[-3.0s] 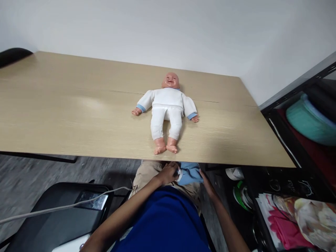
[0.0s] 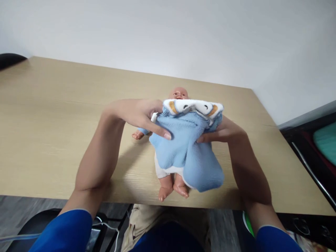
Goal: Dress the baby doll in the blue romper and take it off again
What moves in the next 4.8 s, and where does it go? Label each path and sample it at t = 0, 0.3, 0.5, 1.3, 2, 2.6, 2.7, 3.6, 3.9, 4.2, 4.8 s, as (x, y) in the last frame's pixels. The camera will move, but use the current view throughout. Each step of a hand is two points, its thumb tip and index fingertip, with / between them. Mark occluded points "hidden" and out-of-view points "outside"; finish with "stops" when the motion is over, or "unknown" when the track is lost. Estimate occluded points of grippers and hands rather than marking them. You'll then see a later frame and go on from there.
blue romper: (188, 140) (188, 138) (187, 144) (191, 182) (177, 165) (174, 173) (173, 174) (172, 162) (173, 156) (178, 158) (184, 160)
right hand: (192, 143)/(184, 129) (197, 164)/(184, 148) (195, 151)/(184, 140) (206, 210)/(191, 179) (178, 161)/(179, 154) (172, 171)/(173, 162) (171, 173)/(170, 164) (172, 169)/(172, 158) (175, 165)/(173, 150) (188, 150)/(184, 142) (192, 162)/(188, 155)

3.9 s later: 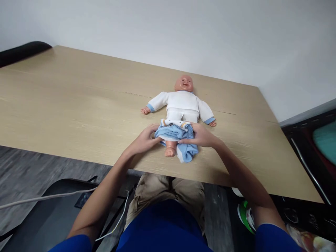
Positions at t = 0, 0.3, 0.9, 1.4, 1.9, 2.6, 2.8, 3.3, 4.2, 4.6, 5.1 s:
blue romper: (177, 137) (182, 138) (187, 140) (191, 138) (192, 137) (191, 133) (192, 134) (189, 148) (189, 149) (190, 140) (186, 139)
left hand: (166, 137)/(167, 131) (168, 138)/(166, 123) (190, 138)/(193, 131) (195, 134)/(195, 135) (192, 138)/(191, 137) (194, 134)/(194, 135) (198, 134)/(199, 132) (186, 145)/(190, 136) (188, 149)/(193, 135) (186, 144)/(192, 136) (179, 148)/(179, 133)
right hand: (179, 142)/(178, 132) (191, 131)/(188, 127) (194, 141)/(191, 138) (201, 148)/(193, 144) (203, 147)/(195, 145) (200, 134)/(196, 124) (201, 129)/(200, 125) (196, 154)/(200, 155) (195, 154)/(195, 149) (198, 146)/(203, 140) (196, 149)/(198, 141)

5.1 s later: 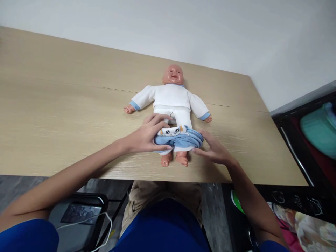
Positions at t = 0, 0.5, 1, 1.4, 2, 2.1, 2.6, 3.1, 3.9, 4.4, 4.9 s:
blue romper: (178, 139) (174, 129) (170, 131) (170, 123) (168, 124) (168, 125) (169, 121) stops
baby doll: (172, 107) (172, 107) (171, 111) (171, 112) (170, 115) (170, 116) (170, 113) (170, 115) stops
left hand: (171, 151)/(171, 132) (161, 118)/(160, 118) (156, 114)/(152, 118) (162, 101)/(156, 105) (155, 104)/(153, 108) (155, 106)/(152, 109) (151, 113)/(150, 111) (153, 106)/(148, 110) (153, 111)/(152, 111) (155, 103)/(153, 108) (153, 102)/(151, 108)
right hand: (190, 149)/(192, 139) (189, 118)/(188, 119) (189, 123)/(189, 127) (183, 110)/(187, 113) (188, 110)/(182, 112) (188, 113)/(184, 113) (188, 114)/(187, 118) (189, 115)/(191, 116) (188, 111)/(190, 116) (193, 105)/(189, 106) (192, 107)/(191, 111)

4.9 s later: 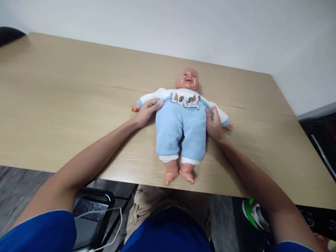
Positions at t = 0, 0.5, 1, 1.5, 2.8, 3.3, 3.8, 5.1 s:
left hand: (165, 102)/(161, 108) (161, 97)/(158, 105) (161, 98)/(159, 101) (158, 101)/(158, 103) (161, 90)/(158, 96) (170, 89)/(167, 92) (178, 91)/(175, 92) (167, 101)/(163, 104)
right hand: (206, 108)/(204, 113) (210, 102)/(208, 109) (185, 81)/(188, 85) (155, 101)/(151, 99) (167, 89)/(176, 91) (174, 86)/(181, 92) (177, 84)/(184, 91) (184, 95)/(192, 102)

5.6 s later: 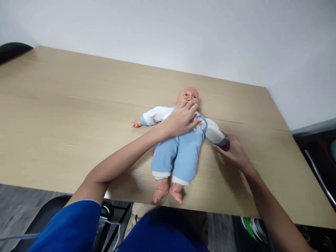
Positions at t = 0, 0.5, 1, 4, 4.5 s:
left hand: (201, 120)/(199, 115) (210, 121)/(207, 119) (208, 124)/(205, 123) (196, 116)/(197, 113) (197, 117)/(198, 114)
right hand: (213, 143)/(218, 131) (220, 126)/(229, 116) (205, 122)/(202, 116) (204, 122)/(203, 122) (216, 141)/(217, 138)

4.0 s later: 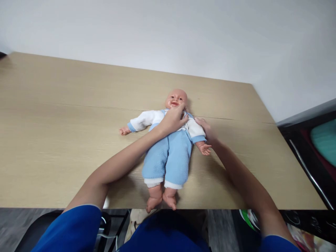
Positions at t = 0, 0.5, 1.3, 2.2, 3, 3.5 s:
blue romper: (170, 150) (170, 149) (169, 149) (170, 151) (169, 149) (163, 148)
left hand: (186, 116)/(187, 113) (187, 117)/(188, 114) (187, 117)/(187, 115) (194, 129)/(191, 128) (198, 127)/(198, 120) (179, 103)/(180, 100)
right hand: (194, 121)/(193, 122) (207, 139)/(209, 136) (211, 138)/(214, 129) (194, 133)/(198, 132) (201, 137)/(216, 119) (179, 135)/(177, 130)

